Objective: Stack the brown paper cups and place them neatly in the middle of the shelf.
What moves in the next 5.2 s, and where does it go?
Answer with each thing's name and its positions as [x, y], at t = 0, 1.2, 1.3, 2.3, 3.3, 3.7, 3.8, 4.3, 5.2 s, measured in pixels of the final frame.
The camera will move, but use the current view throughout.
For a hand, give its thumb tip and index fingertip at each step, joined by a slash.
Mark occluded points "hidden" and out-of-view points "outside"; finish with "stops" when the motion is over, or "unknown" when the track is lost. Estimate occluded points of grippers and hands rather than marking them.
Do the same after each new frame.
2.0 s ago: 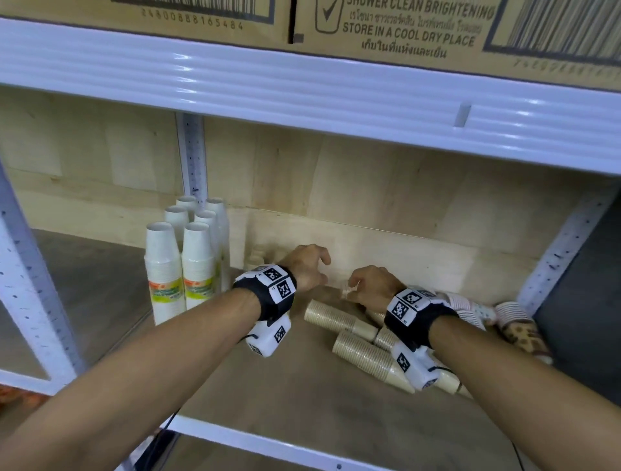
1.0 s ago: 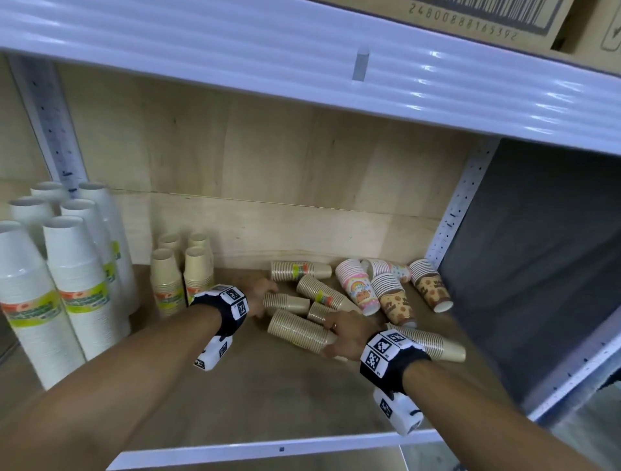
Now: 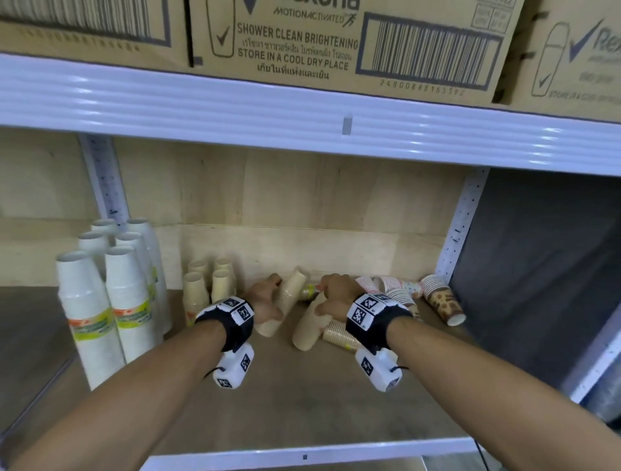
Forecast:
brown paper cup stack: [282, 301] [275, 324] [278, 323] [281, 323] [274, 323] [221, 331] [213, 330] [192, 336] [208, 324]
brown paper cup stack: [310, 323] [303, 323] [303, 322] [305, 321] [301, 319] [257, 330] [245, 329] [224, 328] [230, 331]
left hand: [281, 317]/[281, 288] [292, 292]/[285, 285] [288, 293]/[286, 283] [292, 286]/[289, 277] [279, 290]/[281, 279] [229, 294]/[232, 287] [218, 294]/[221, 289] [199, 303]/[199, 297] [294, 281]/[297, 267]
right hand: [316, 311]/[321, 292] [302, 293]/[306, 289] [296, 294]/[305, 281] [304, 289]/[310, 282] [298, 288]/[301, 282] [243, 303]/[254, 288] [232, 305]/[243, 289] [216, 306]/[225, 297] [322, 285]/[326, 272]

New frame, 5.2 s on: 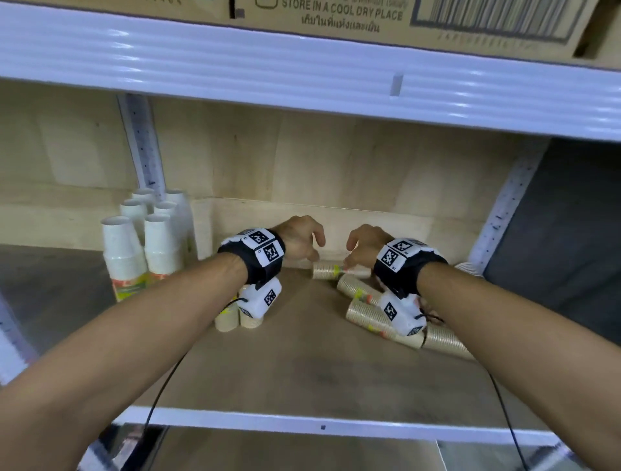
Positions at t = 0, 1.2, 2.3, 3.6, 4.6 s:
brown paper cup stack: [383, 323] [401, 336] [333, 301] [315, 305] [314, 305]
brown paper cup stack: [448, 342] [452, 342] [390, 313] [342, 307] [341, 306]
left hand: [318, 258]/[322, 245] [407, 350]/[411, 331] [348, 290]/[353, 268] [331, 270]/[323, 258] [325, 273]/[326, 262]
right hand: [346, 264]/[350, 251] [472, 359]/[471, 342] [392, 302]/[389, 283] [341, 280]/[345, 275] [335, 277]/[344, 263]

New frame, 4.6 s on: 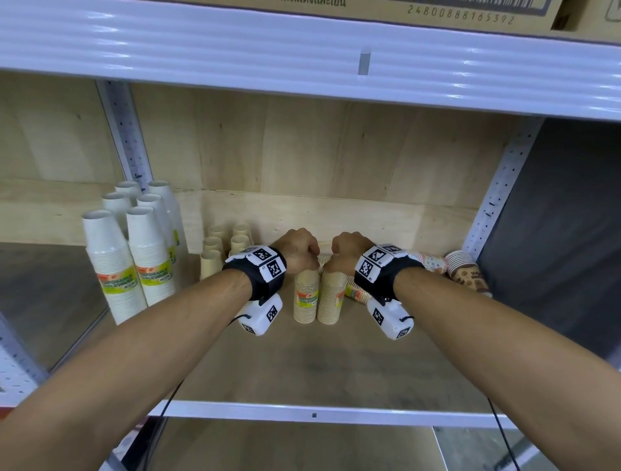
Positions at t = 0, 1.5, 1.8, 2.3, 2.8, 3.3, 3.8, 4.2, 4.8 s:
brown paper cup stack: [306, 295] [274, 298] [231, 304] [204, 312] [201, 282] stops
brown paper cup stack: [332, 296] [309, 303] [267, 308] [236, 310] [235, 305] [229, 276] stops
left hand: [317, 263]/[318, 252] [282, 266]/[287, 258] [238, 272]/[241, 264] [208, 284]/[213, 274] [207, 267]/[218, 258] [299, 232]/[299, 220] [339, 253]/[343, 243] [335, 265]/[338, 249] [328, 264]/[337, 249]
right hand: [327, 268]/[336, 253] [304, 277]/[314, 267] [260, 284]/[269, 270] [229, 286]/[236, 272] [223, 283]/[238, 267] [317, 249]/[322, 239] [361, 285]/[368, 280] [360, 290]/[364, 277] [366, 302]/[370, 282]

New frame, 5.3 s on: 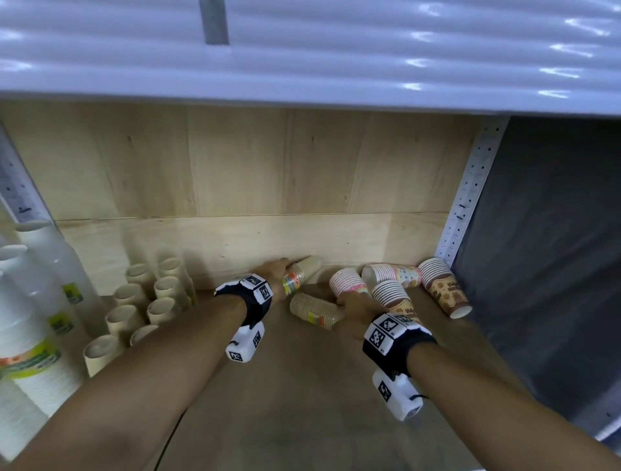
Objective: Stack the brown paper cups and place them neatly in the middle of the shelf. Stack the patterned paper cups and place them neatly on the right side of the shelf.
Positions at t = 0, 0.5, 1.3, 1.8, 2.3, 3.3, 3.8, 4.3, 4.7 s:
brown paper cup stack: [299, 275] [289, 296] [289, 330] [287, 342] [225, 404] outside outside stops
brown paper cup stack: [317, 312] [322, 322] [319, 339] [319, 337] [287, 380] [129, 461] [145, 455] stops
left hand: [288, 293]/[291, 260] [291, 319]/[286, 283] [299, 322]/[292, 286] [299, 298]/[301, 285] [230, 340]/[238, 325] [75, 428]/[92, 390] [88, 364]/[102, 334] [237, 289]/[243, 263] [328, 295]/[338, 269]
right hand: [333, 325]/[338, 307] [320, 307]/[326, 289] [308, 304]/[315, 286] [312, 300]/[314, 286] [270, 336]/[282, 323] [105, 417]/[115, 396] [136, 364]/[161, 330] [287, 292]/[304, 266] [379, 292]/[402, 296]

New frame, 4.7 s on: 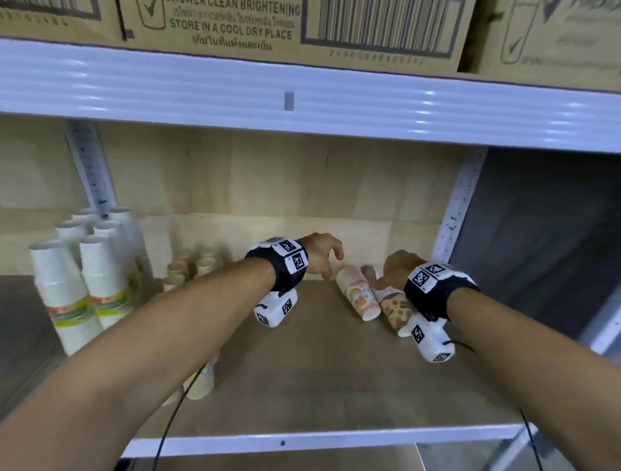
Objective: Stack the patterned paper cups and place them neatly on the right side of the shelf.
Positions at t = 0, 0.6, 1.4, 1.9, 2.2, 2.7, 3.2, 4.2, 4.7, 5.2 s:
pink patterned cup stack: [358, 292] [367, 295] [364, 292] [363, 282] [338, 291] [270, 315] [253, 329] [251, 300] stops
giraffe-print cup stack: [396, 310] [394, 300] [394, 298] [395, 298] [384, 298] [316, 309] [288, 318] [295, 334] stops
left hand: [330, 277]/[340, 258] [366, 305]/[372, 286] [363, 309]/[377, 296] [367, 294]/[368, 274] [348, 284]/[349, 263] [277, 298]/[280, 283] [256, 311]/[260, 294] [369, 262]/[371, 243] [397, 280]/[396, 260] [391, 291]/[391, 267]
right hand: [373, 279]/[392, 283] [392, 310]/[399, 286] [393, 317]/[409, 295] [421, 295]/[431, 288] [384, 288]/[393, 275] [300, 282]/[313, 283] [283, 300]/[286, 289] [397, 287]/[407, 267] [421, 294]/[442, 272] [432, 304]/[444, 283]

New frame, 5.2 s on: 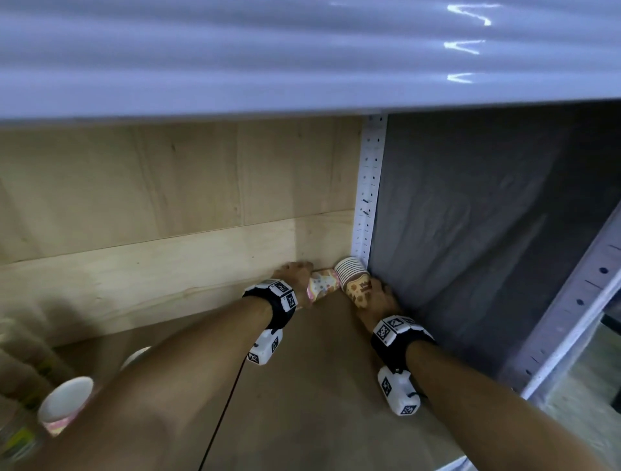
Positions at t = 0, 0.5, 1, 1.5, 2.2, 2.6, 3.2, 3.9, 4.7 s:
pink patterned cup stack: [318, 285] [312, 278] [285, 312] [282, 341] [279, 349] [270, 326] [260, 298] [265, 295] [251, 322]
giraffe-print cup stack: [356, 282] [348, 286] [327, 343] [314, 365] [317, 354] [317, 355] [297, 296] [293, 287] hidden
left hand: [311, 305]/[309, 272] [310, 304]/[304, 263] [299, 337]/[275, 296] [288, 369]/[275, 325] [295, 315]/[284, 304] unknown
right hand: [360, 309]/[371, 279] [360, 297]/[367, 279] [318, 310]/[331, 298] [293, 323]/[308, 315] [301, 308]/[320, 307] [312, 315]/[322, 304] [296, 274]/[300, 259] [286, 262]/[290, 267] [187, 300]/[191, 282]

